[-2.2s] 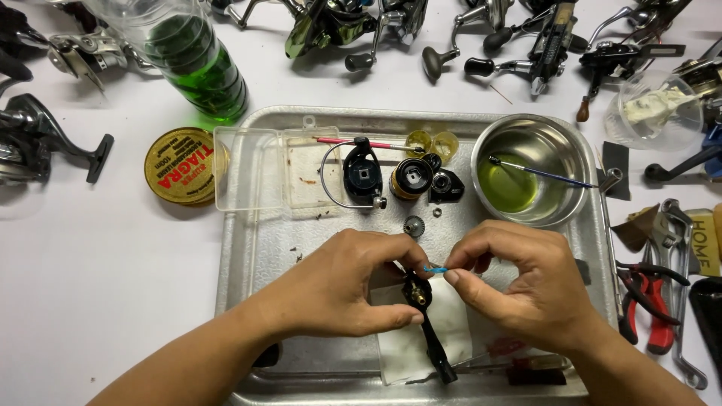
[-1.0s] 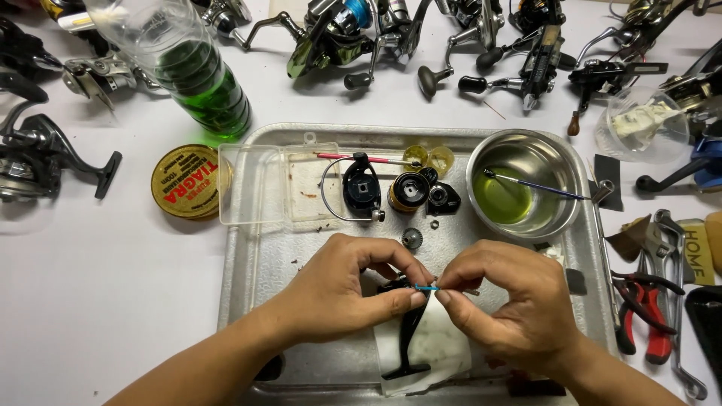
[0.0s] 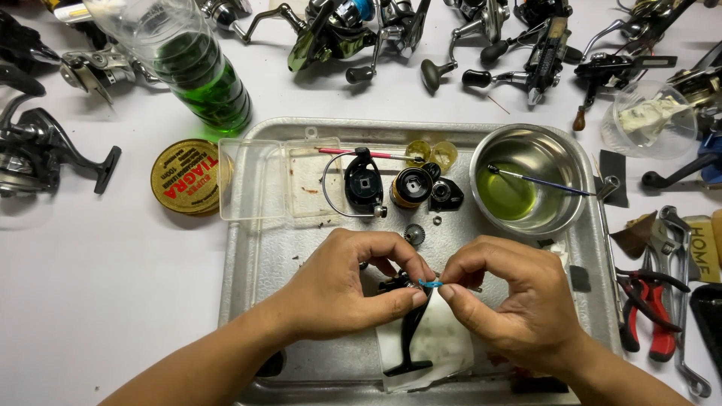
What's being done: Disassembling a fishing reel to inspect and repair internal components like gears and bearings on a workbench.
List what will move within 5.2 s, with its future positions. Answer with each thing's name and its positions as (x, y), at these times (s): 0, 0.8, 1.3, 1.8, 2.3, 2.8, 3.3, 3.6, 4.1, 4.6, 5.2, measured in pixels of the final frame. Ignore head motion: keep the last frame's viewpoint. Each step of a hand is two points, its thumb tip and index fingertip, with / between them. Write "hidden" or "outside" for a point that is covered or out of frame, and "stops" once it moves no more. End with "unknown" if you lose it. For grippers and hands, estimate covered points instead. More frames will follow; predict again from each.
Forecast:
small blue plastic ring clip: (430, 284) (432, 284) (428, 286) (430, 284) (430, 284) (432, 280) (432, 284) (437, 287) (432, 284) (440, 278) (472, 260)
left hand: (424, 297)/(420, 287) (422, 293)/(421, 285) (420, 290)/(420, 288) (416, 290)/(414, 290) (416, 288)/(411, 288) (419, 289)/(415, 277) (423, 285)/(418, 280) (428, 284)/(422, 282) (428, 291)/(429, 283) (420, 288)/(423, 281) (406, 298)/(434, 288)
right hand: (442, 286)/(450, 288) (442, 286)/(449, 288) (439, 288)/(446, 290) (443, 286)/(450, 288) (442, 287)/(448, 289) (442, 284)/(454, 284) (443, 289)/(450, 288) (448, 286)/(453, 292) (443, 289)/(451, 286) (453, 270)/(461, 281) (491, 268)/(497, 268)

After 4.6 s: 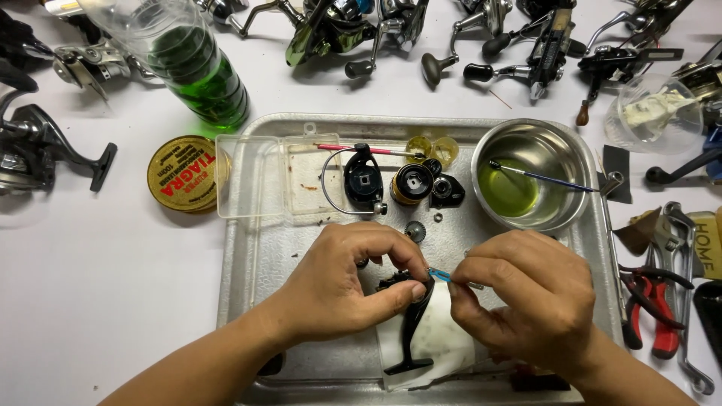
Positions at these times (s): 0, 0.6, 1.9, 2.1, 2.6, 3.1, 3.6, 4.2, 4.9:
black fishing reel body: (416, 302) (416, 302) (416, 302) (416, 302) (416, 302) (416, 302) (416, 302) (402, 307) (430, 321)
small blue plastic ring clip: (441, 275) (470, 257) (444, 313) stops
left hand: (421, 286)/(424, 279) (406, 296)/(435, 286) (388, 329)/(375, 348) (368, 328)/(369, 341) (378, 348)/(375, 342) (377, 351)/(367, 351) (378, 351)/(322, 360) (338, 270)/(327, 314) (379, 284)/(420, 235)
right hand: (454, 268)/(462, 278) (493, 265)/(499, 266) (472, 327)/(467, 323) (530, 290)/(532, 276) (537, 274)/(554, 287) (534, 282)/(550, 284) (533, 288)/(551, 275) (392, 315)/(399, 272) (420, 310)/(425, 283)

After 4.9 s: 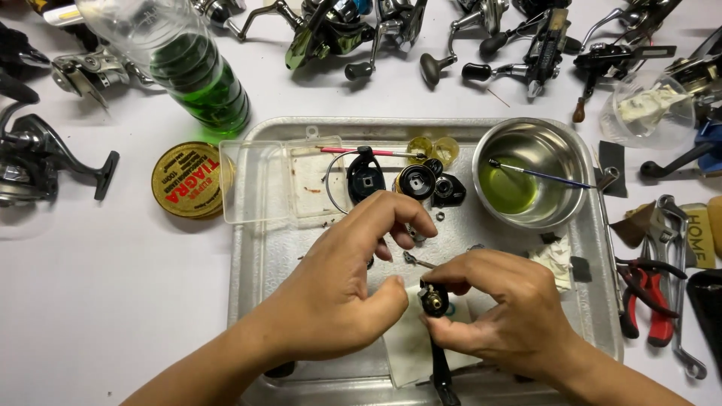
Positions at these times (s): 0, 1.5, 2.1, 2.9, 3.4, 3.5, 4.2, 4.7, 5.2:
black fishing reel body: (437, 319) (422, 294) (423, 297) (418, 311) (424, 301) (423, 297) (430, 311) stops
small blue plastic ring clip: (450, 308) (450, 308) (450, 308) (464, 309) (454, 309) (449, 306) (461, 317) (465, 327) (469, 331)
left hand: (389, 287)/(428, 238) (431, 301)/(426, 257) (432, 307)/(432, 262) (419, 324)/(425, 286) (432, 309)/(429, 272) (432, 307)/(421, 270) (438, 315)/(440, 281) (427, 318)/(440, 286) (424, 320)/(443, 296)
right hand: (426, 308)/(431, 282) (462, 310)/(466, 300) (455, 309)/(454, 299) (468, 309)/(472, 298) (453, 310)/(463, 299) (448, 307)/(458, 296) (460, 322)/(467, 309) (466, 332)/(466, 315) (469, 330)/(468, 318)

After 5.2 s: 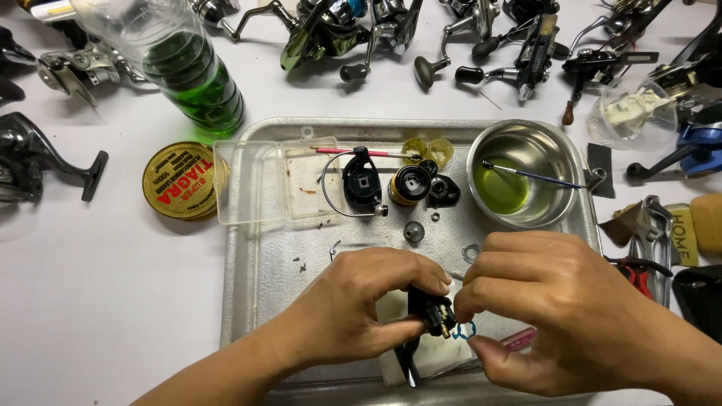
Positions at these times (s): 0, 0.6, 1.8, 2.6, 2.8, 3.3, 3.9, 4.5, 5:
black fishing reel body: (429, 317) (431, 319) (433, 318) (432, 312) (430, 312) (431, 311) (429, 308) (425, 303) (418, 302)
small blue plastic ring clip: (465, 330) (462, 325) (471, 314) (472, 315) (470, 317) (466, 316) (460, 309) (452, 306) hidden
left hand: (421, 321)/(439, 295) (434, 322)/(442, 297) (432, 320)/(436, 294) (436, 317)/(430, 292) (439, 321)/(433, 295) (434, 321)/(430, 294) (432, 334)/(437, 292) (412, 306)/(428, 283) (415, 304)/(423, 279)
right hand: (466, 329)/(464, 317) (466, 328)/(461, 311) (470, 316)/(475, 301) (477, 306)/(490, 305) (480, 305)/(496, 313) (477, 298)/(508, 318) (477, 291)/(501, 314) (475, 282)/(507, 327) (450, 281)/(495, 324)

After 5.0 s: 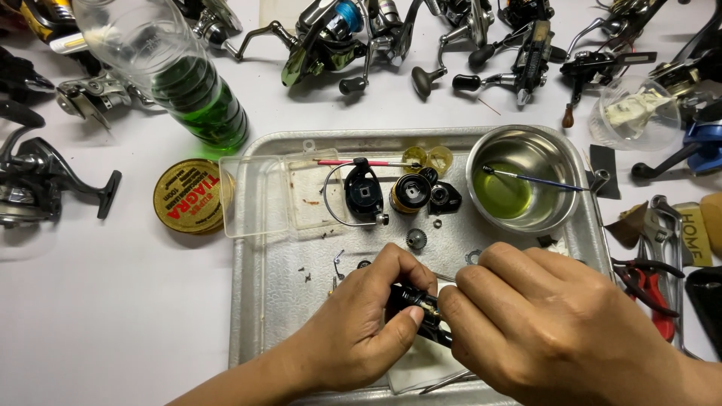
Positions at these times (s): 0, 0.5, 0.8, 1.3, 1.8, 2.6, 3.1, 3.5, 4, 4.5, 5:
black fishing reel body: (420, 309) (417, 309) (416, 309) (416, 310) (415, 311) (414, 312) (413, 311) (411, 311) (405, 313) stops
left hand: (416, 311)/(424, 286) (417, 311)/(422, 286) (419, 310)/(424, 285) (418, 311)/(422, 287) (419, 312)/(421, 288) (418, 311)/(418, 292) (418, 311)/(418, 292) (418, 312)/(416, 294) (419, 307)/(410, 293) (401, 307)/(405, 293) (400, 306)/(405, 294)
right hand: (447, 288)/(493, 330) (441, 289)/(491, 327) (443, 290)/(489, 324) (431, 287)/(480, 310) (431, 286)/(473, 307) (433, 296)/(439, 279) (437, 294)/(437, 277) (435, 292)/(437, 278) (430, 284)/(461, 311) (417, 281)/(450, 310) (420, 280)/(449, 306)

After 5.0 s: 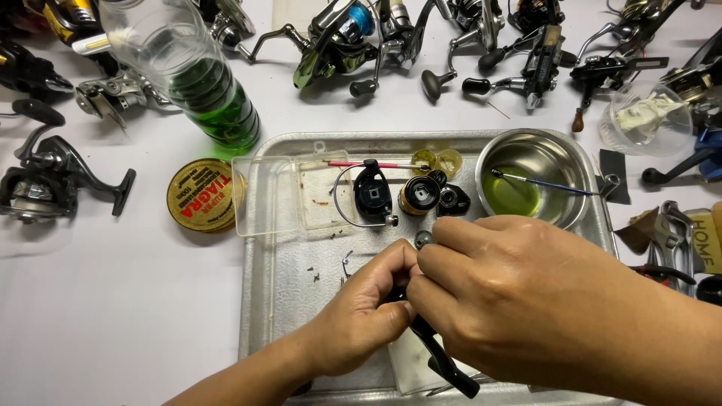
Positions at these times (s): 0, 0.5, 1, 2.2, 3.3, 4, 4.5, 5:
black fishing reel body: (412, 315) (413, 316) (412, 316) (415, 312) (414, 296) (410, 295) stops
small blue plastic ring clip: hidden hidden hidden hidden (439, 305) (427, 311) stops
left hand: (410, 307)/(415, 294) (413, 304)/(416, 295) (418, 303)/(418, 296) (421, 304)/(416, 286) (415, 301)/(406, 280) stops
right hand: (432, 280)/(461, 307) (434, 281)/(467, 311) (438, 290)/(468, 314) (456, 311)/(437, 279) (449, 313)/(445, 293) (426, 322)/(445, 304) (423, 318)/(440, 303) (422, 312)/(442, 303)

